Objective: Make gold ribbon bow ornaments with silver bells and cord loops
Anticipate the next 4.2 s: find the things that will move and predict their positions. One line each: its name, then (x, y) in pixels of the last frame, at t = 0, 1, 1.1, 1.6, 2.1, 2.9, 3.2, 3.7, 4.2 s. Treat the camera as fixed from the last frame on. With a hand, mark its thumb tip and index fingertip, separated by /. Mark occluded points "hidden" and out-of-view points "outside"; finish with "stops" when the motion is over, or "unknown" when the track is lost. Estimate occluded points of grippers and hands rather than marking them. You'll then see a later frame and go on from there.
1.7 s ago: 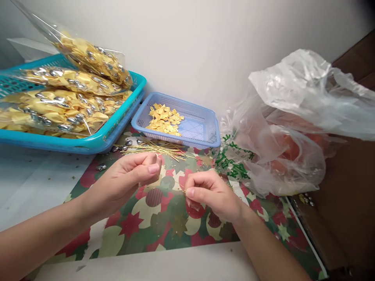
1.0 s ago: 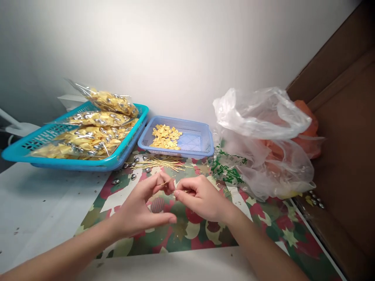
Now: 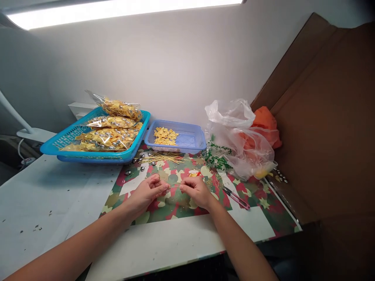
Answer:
gold ribbon bow with bell and cord loop: (195, 176) (195, 176) (195, 176) (193, 179) (190, 181) (190, 184) (190, 182) (189, 178) (187, 174)
needle with gold thread: (175, 185) (161, 183) (161, 186) (152, 178) (146, 175) hidden hidden (150, 176) (150, 176)
left hand: (172, 183)/(154, 185) (159, 172)/(152, 186) (159, 173)/(151, 187) (154, 171)/(152, 180) (146, 170)/(140, 170) (183, 178)/(182, 177) (190, 179)/(187, 179) (192, 180)/(188, 178) (190, 175)/(190, 173)
right hand: (179, 188)/(183, 195) (170, 209)/(171, 211) (171, 204)/(170, 207) (196, 182)/(190, 177) (192, 176)/(190, 175) (192, 175)/(189, 177) (191, 175)/(189, 179) (193, 173)/(190, 176) (188, 181)/(190, 186)

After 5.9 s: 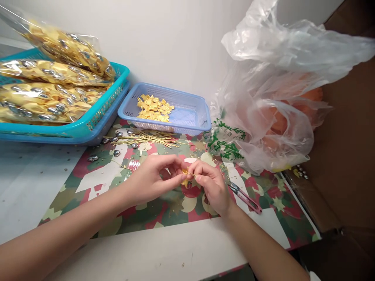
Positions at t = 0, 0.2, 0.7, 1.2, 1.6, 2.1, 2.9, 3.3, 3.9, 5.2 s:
gold ribbon bow with bell and cord loop: (185, 177) (181, 174) (182, 180) (178, 178) (189, 180) (185, 169) (188, 169) (190, 170) (191, 171) (184, 181)
needle with gold thread: (123, 165) (123, 165) (123, 165) (123, 165) (123, 165) (177, 162) (137, 131) (94, 122) hidden (121, 181)
left hand: (187, 175)/(188, 176) (186, 175)/(185, 175) (181, 175)/(183, 180) (177, 175)/(177, 180) (185, 175)/(186, 172) (180, 168)/(162, 185) (126, 123)/(93, 133) outside unknown
right hand: (196, 177)/(200, 187) (192, 182)/(198, 190) (190, 181)/(194, 188) (196, 175)/(202, 183) (193, 170)/(193, 179) (195, 166)/(196, 173) (198, 171)/(205, 177) (199, 171)/(205, 177) (199, 170)/(205, 177) (196, 179)/(199, 191)

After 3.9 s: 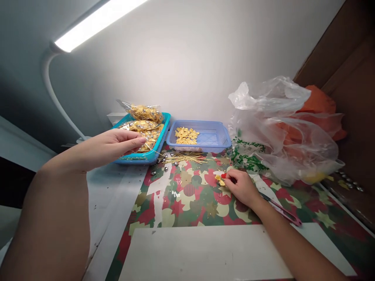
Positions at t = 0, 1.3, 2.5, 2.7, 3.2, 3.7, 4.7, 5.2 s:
gold ribbon bow with bell and cord loop: (221, 180) (218, 185) (217, 185) (216, 185) stops
pink thread snips: (281, 210) (281, 210) (240, 178) (228, 180) (224, 187) stops
right hand: (228, 179)/(234, 185) (226, 182)/(230, 191) (238, 181)/(242, 188) (224, 183)/(229, 184) (221, 189)/(226, 192) (221, 189)/(224, 192) (220, 188)/(224, 191) (222, 187)/(226, 193)

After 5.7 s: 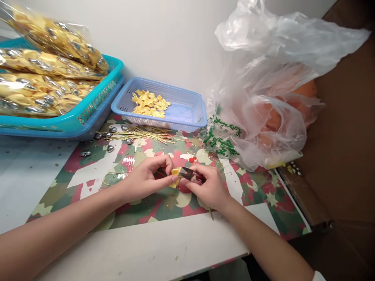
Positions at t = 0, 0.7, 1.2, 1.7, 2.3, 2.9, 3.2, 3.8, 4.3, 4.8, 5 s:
gold ribbon bow with bell and cord loop: (175, 176) (185, 178) (187, 176) (182, 181) (180, 180) (186, 177) (185, 177) (182, 181) (184, 181) (188, 178) (189, 172)
pink thread snips: (190, 174) (199, 168) (204, 165) (195, 172) (194, 172) (199, 168) (199, 168) (203, 166) (208, 164) (199, 167) (202, 164)
needle with gold thread: (115, 178) (119, 177) (119, 177) (119, 178) (119, 177) (166, 163) (167, 161) (175, 171) (175, 169) (174, 163) (173, 162)
left hand: (177, 175)/(166, 177) (175, 179)/(162, 186) (167, 177)/(151, 180) (175, 178)/(155, 183) (177, 177)/(155, 178) (176, 170)/(156, 172) (173, 157)/(149, 166) (177, 170)/(156, 174) (176, 168)/(155, 173) (173, 159)/(166, 171) (171, 158)/(167, 173)
right hand: (181, 182)/(187, 183) (189, 177)/(191, 174) (193, 176)/(198, 173) (182, 182)/(190, 178) (183, 181)/(190, 179) (189, 178)/(194, 175) (189, 178)/(193, 174) (193, 178)/(201, 175) (200, 175)/(208, 173) (190, 176)/(200, 175) (196, 169)/(207, 172)

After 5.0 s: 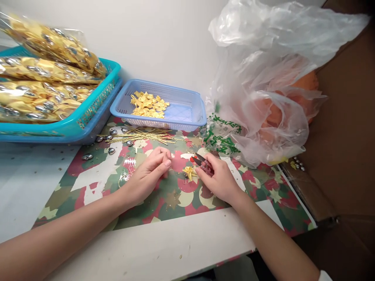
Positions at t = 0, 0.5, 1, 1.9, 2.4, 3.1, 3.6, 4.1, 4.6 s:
gold ribbon bow with bell and cord loop: (190, 172) (192, 177) (191, 183) (186, 175) (183, 176) (187, 181) (187, 177) (187, 174) (186, 173)
pink thread snips: (203, 163) (186, 171) (189, 169) (205, 171) (202, 174) (203, 169) (207, 166) (191, 198) (195, 188)
needle with gold thread: (173, 162) (171, 162) (170, 162) (130, 173) stops
left hand: (171, 158)/(168, 173) (169, 157)/(158, 172) (167, 157)/(155, 172) (187, 185)/(180, 177) (176, 177)/(177, 179) (176, 181)/(179, 184) (177, 179)/(178, 184) (182, 178)/(179, 180) (184, 177)/(178, 180)
right hand: (197, 168)/(208, 170) (184, 178)/(194, 181) (188, 173)/(196, 179) (190, 172)/(192, 176) (186, 177)/(188, 180) (190, 175)/(186, 171) (191, 172)/(191, 170) (193, 185)/(177, 185) (186, 182)/(179, 178)

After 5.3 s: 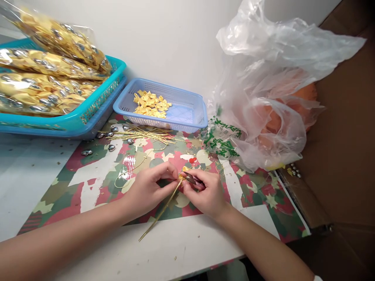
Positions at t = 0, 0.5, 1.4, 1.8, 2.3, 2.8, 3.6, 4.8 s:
gold ribbon bow with bell and cord loop: (183, 176) (184, 178) (184, 175) (185, 182) (187, 183) (183, 180) stops
pink thread snips: (194, 181) (196, 178) (216, 166) (208, 181) (205, 173) (204, 172) (191, 178) (190, 178)
left hand: (178, 181)/(176, 184) (181, 182)/(173, 187) (178, 179)/(177, 177) (176, 182)/(179, 188) (178, 184)/(179, 195) (184, 180)/(180, 175) (181, 178)/(177, 177) (181, 180)/(177, 180)
right hand: (186, 183)/(181, 179) (185, 176)/(185, 182) (202, 167)/(205, 171) (188, 188)/(189, 186) (187, 176)/(186, 177) (185, 176)/(184, 172) (193, 181)/(202, 191) (190, 180)/(200, 192)

